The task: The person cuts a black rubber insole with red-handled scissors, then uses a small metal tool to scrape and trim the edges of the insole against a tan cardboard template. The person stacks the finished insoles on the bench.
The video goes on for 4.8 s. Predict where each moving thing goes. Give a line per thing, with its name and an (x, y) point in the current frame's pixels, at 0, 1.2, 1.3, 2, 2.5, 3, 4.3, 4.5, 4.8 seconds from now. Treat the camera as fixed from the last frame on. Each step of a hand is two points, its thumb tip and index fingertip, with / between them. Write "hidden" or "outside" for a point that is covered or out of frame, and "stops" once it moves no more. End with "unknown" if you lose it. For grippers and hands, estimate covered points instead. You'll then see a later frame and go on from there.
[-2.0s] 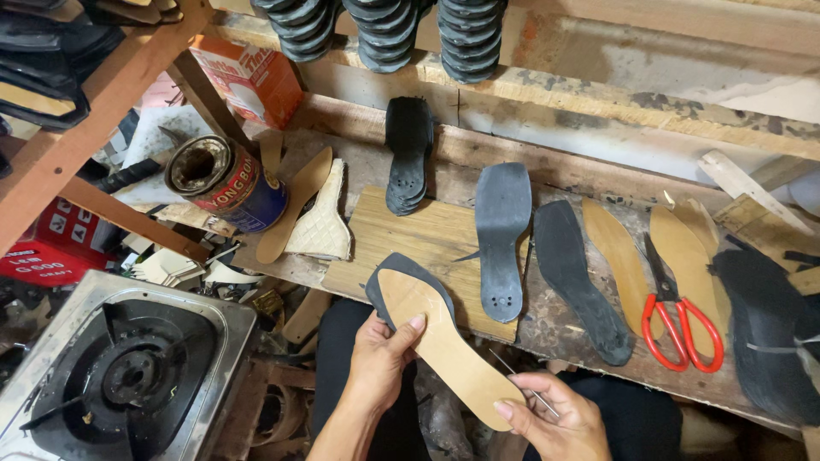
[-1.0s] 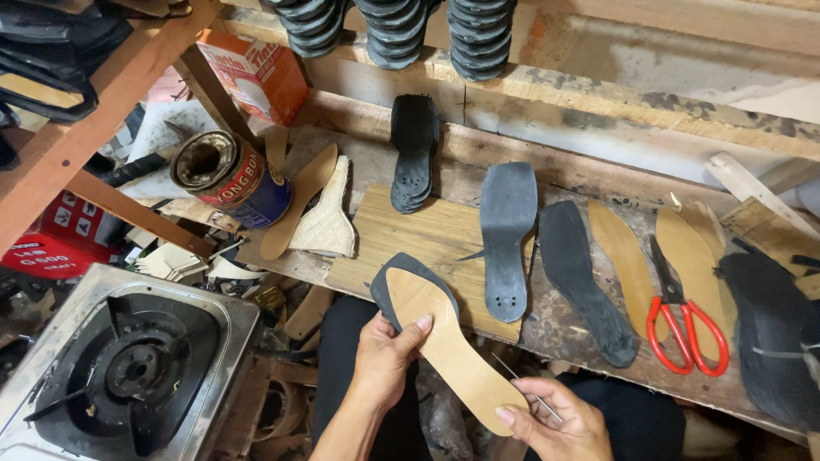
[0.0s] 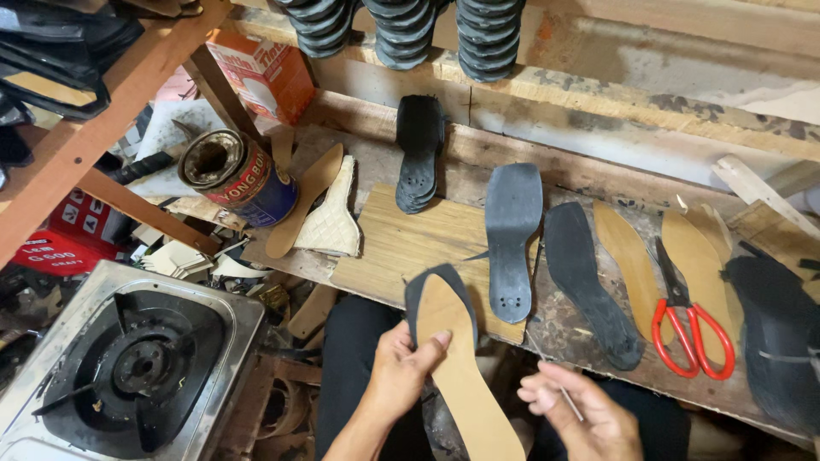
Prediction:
tan cardboard insole template: (461, 375) (484, 404) (484, 403) (470, 393) (483, 404) (477, 394) (511, 353) (505, 381) (498, 378)
thin metal tool: (559, 385) (522, 336) (526, 340) (503, 387) (487, 364) (515, 336) (549, 369) (526, 370) (525, 397)
black rubber insole: (450, 346) (484, 378) (485, 377) (465, 363) (484, 376) (476, 369) (464, 366) (467, 369) (463, 363)
left hand: (446, 335)/(454, 328) (484, 379)/(489, 378) (484, 379)/(488, 378) (465, 359)/(473, 350) (480, 379)/(490, 365) (473, 366)/(481, 362) (437, 334)/(455, 339) (442, 335)/(460, 340) (436, 333)/(449, 340)
right hand: (546, 398)/(544, 371) (519, 341)/(517, 325) (519, 340)/(517, 325) (520, 392)/(516, 382) (499, 363)/(500, 351) (528, 347)/(524, 335) (532, 392)/(536, 355) (516, 401)/(516, 365) (542, 404)/(533, 382)

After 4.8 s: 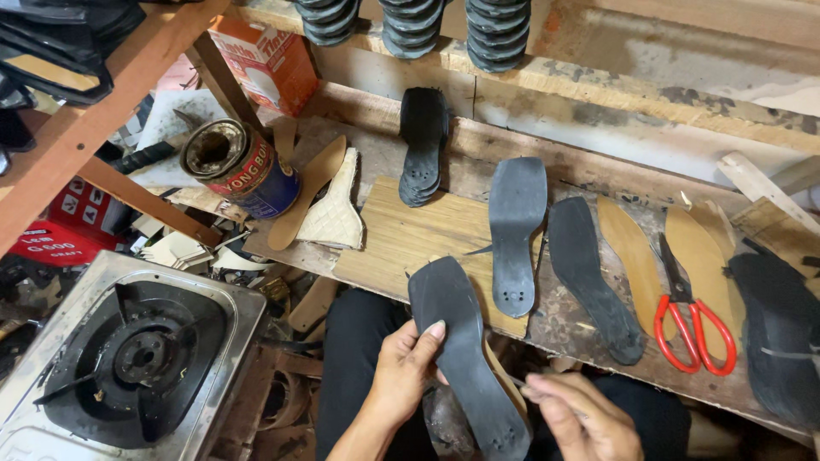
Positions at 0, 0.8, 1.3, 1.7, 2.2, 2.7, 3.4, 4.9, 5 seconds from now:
tan cardboard insole template: (501, 371) (489, 335) (473, 261) (461, 266) (464, 244) (509, 283) (485, 273) (471, 299) (471, 299)
thin metal tool: (528, 391) (522, 379) (646, 315) (542, 252) (548, 281) (530, 258) (518, 283) (541, 347) (544, 351)
black rubber insole: (466, 356) (455, 325) (599, 267) (606, 276) stops
black rubber insole: (515, 237) (515, 237) (515, 237) (515, 237) (510, 238) (465, 287) (463, 263) (455, 271) (455, 271)
left hand: (439, 326)/(452, 333) (430, 303)/(445, 312) (442, 241)/(453, 236) (424, 238)/(441, 236) (440, 239)/(458, 230) (450, 262)/(467, 262) (437, 244)/(472, 247) (452, 266)/(458, 264) (452, 266)/(457, 265)
right hand: (546, 398)/(537, 376) (509, 407)/(512, 376) (605, 325)/(631, 293) (519, 304)/(536, 265) (521, 315)/(537, 274) (514, 317)/(528, 277) (493, 334)/(509, 297) (516, 371)/(520, 337) (514, 372)/(520, 337)

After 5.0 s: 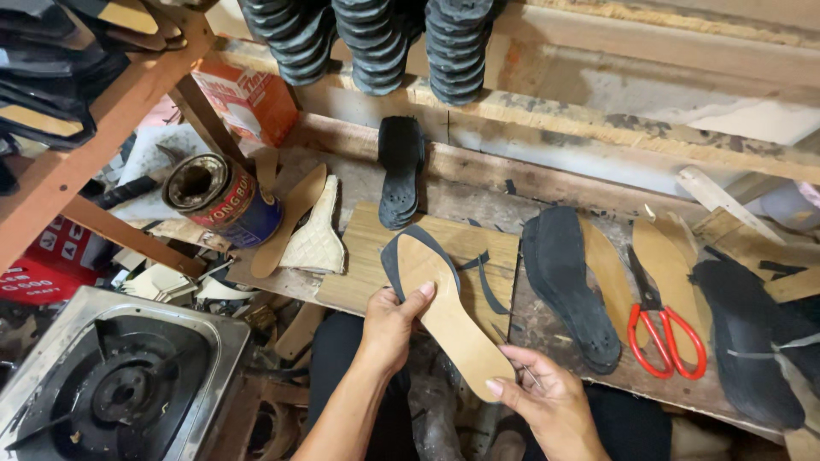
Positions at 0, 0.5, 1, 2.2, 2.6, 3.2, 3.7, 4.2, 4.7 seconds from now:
tan cardboard insole template: (450, 318) (450, 321) (451, 328) (453, 331) (451, 330) (472, 377) (479, 391) (474, 383) (469, 382)
thin metal tool: (523, 365) (524, 368) (525, 374) (519, 372) (519, 378) (492, 344) (480, 360) (503, 317) (498, 308)
black rubber insole: (434, 291) (435, 293) (436, 297) (437, 299) (437, 299) (467, 347) (480, 362) (473, 362) (469, 360)
left hand: (429, 286)/(435, 284) (430, 290)/(435, 291) (427, 294)/(433, 295) (431, 296)/(437, 294) (431, 295)/(439, 290) (464, 338)/(471, 336) (478, 364)/(486, 342) (473, 358)/(483, 348) (469, 356)/(479, 345)
right hand: (495, 388)/(500, 352) (497, 391)/(500, 356) (496, 398)/(498, 360) (499, 400)/(499, 365) (495, 402)/(496, 367) (516, 359)/(505, 342) (479, 365)/(472, 357) (504, 322)/(500, 311) (513, 312)/(507, 303)

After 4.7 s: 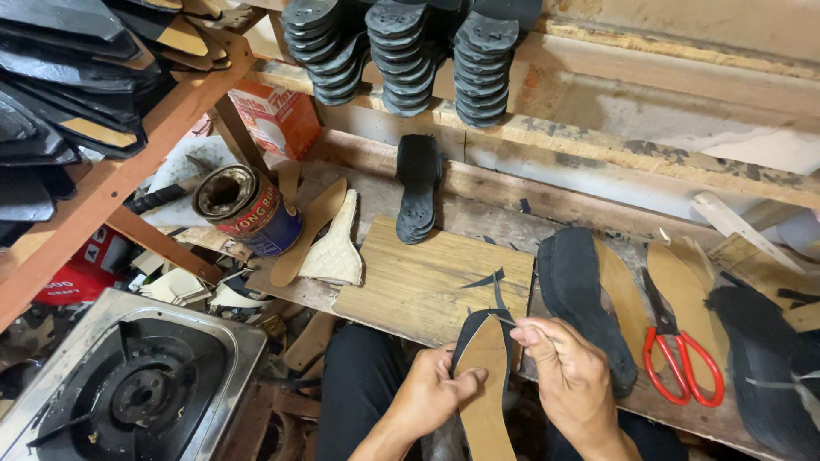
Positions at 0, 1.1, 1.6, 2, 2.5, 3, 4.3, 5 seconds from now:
tan cardboard insole template: (484, 400) (473, 396) (470, 395) (453, 383) (472, 356) (518, 321) (502, 297) (502, 297)
thin metal tool: (515, 327) (469, 368) (505, 329) (498, 369) (507, 379) (552, 337) (631, 340) (649, 330)
black rubber insole: (484, 378) (473, 373) (467, 375) (444, 358) (445, 351) (461, 345) (587, 295) (597, 289)
left hand: (484, 374)/(494, 362) (470, 374)/(481, 362) (469, 373)/(478, 361) (441, 355)/(447, 348) (423, 325)/(445, 331) (412, 314)/(430, 317) (432, 268)/(432, 259) (426, 278)/(428, 267)
right hand: (531, 331)/(525, 321) (484, 377)/(480, 367) (516, 336)/(511, 329) (521, 392)/(512, 378) (485, 424)/(496, 378) (523, 379)/(536, 335) (593, 343)/(620, 311) (612, 339)/(639, 307)

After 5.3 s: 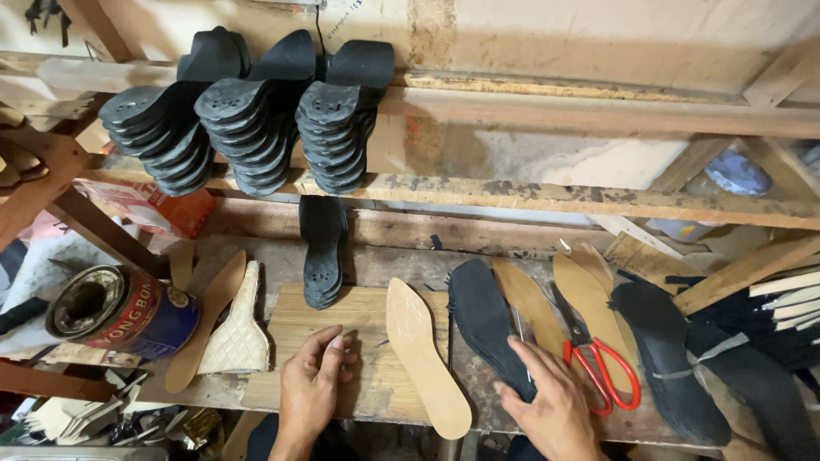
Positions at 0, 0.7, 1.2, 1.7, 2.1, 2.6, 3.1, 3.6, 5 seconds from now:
thin metal tool: (523, 343) (526, 332) (505, 302) (486, 276) (437, 334) stops
black rubber insole: (489, 327) (484, 298) (479, 254) (468, 256) (478, 270) stops
stack of black rubber insoles: (489, 330) (482, 300) (477, 257) (467, 258) (478, 272) stops
stack of black rubber insoles: (323, 251) (323, 251) (323, 251) (323, 251) (320, 238) (333, 240) (293, 332) (290, 324) (288, 305)
left hand: (338, 344)/(341, 329) (339, 342)/(343, 331) (334, 335)/(339, 327) (339, 331)/(347, 325) (320, 238)/(288, 236) (341, 251)/(318, 236) (297, 343)/(308, 325) (298, 338)/(297, 323) (178, 411)/(238, 360)
right hand: (504, 384)/(516, 338) (495, 352)/(512, 315) (468, 284)/(479, 259) (463, 300)/(474, 269) (421, 381)/(430, 336) (424, 378)/(433, 337) (426, 371)/(434, 333) (423, 371)/(432, 332) (416, 362)/(430, 329)

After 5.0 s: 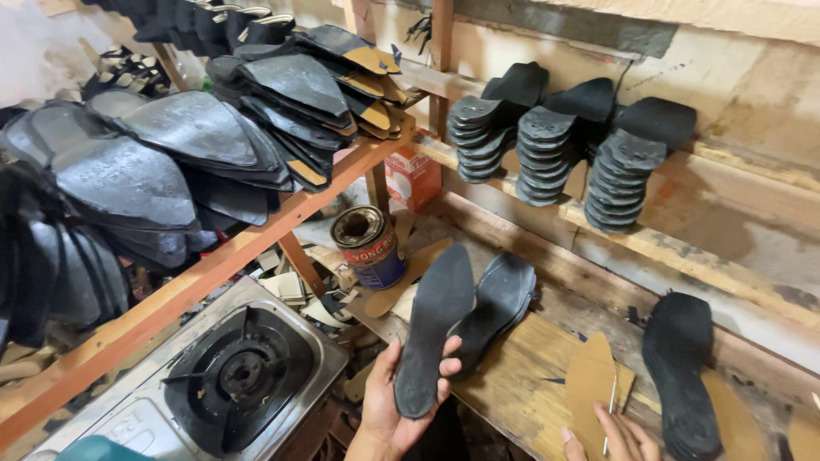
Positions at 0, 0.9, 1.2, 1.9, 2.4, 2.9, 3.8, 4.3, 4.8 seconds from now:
tan cardboard insole template: (592, 403) (594, 413) (589, 423) stops
thin metal tool: (611, 410) outside (623, 446) (664, 442) hidden hidden outside outside (576, 459)
black rubber insole: (680, 373) (680, 373) (680, 373) (680, 373) (682, 371) (686, 365) (488, 405) (484, 406) (531, 394)
stack of black rubber insoles: (680, 375) (680, 375) (680, 375) (680, 375) (682, 374) (685, 368) (484, 405) stops
stack of black rubber insoles: (495, 311) (495, 311) (495, 311) (510, 331) (517, 321) (499, 305) stops
pointed black rubber insole: (430, 330) (504, 407) (480, 334) (498, 329) (503, 322) (497, 327) hidden hidden hidden
left hand: (395, 342)/(439, 329) (491, 388)/(506, 377) (485, 348)/(471, 304) (508, 336)/(492, 328) (513, 327)/(507, 322) (481, 315)/(464, 301) (470, 381)/(483, 373) (462, 380)/(475, 370) (446, 374)/(494, 381)
right hand: (568, 423)/(598, 401) (618, 456)/(630, 436) (605, 432)/(618, 415) (637, 429)/(657, 414) (686, 416)/(737, 390) (671, 424)/(712, 383) outside outside outside/(564, 445)

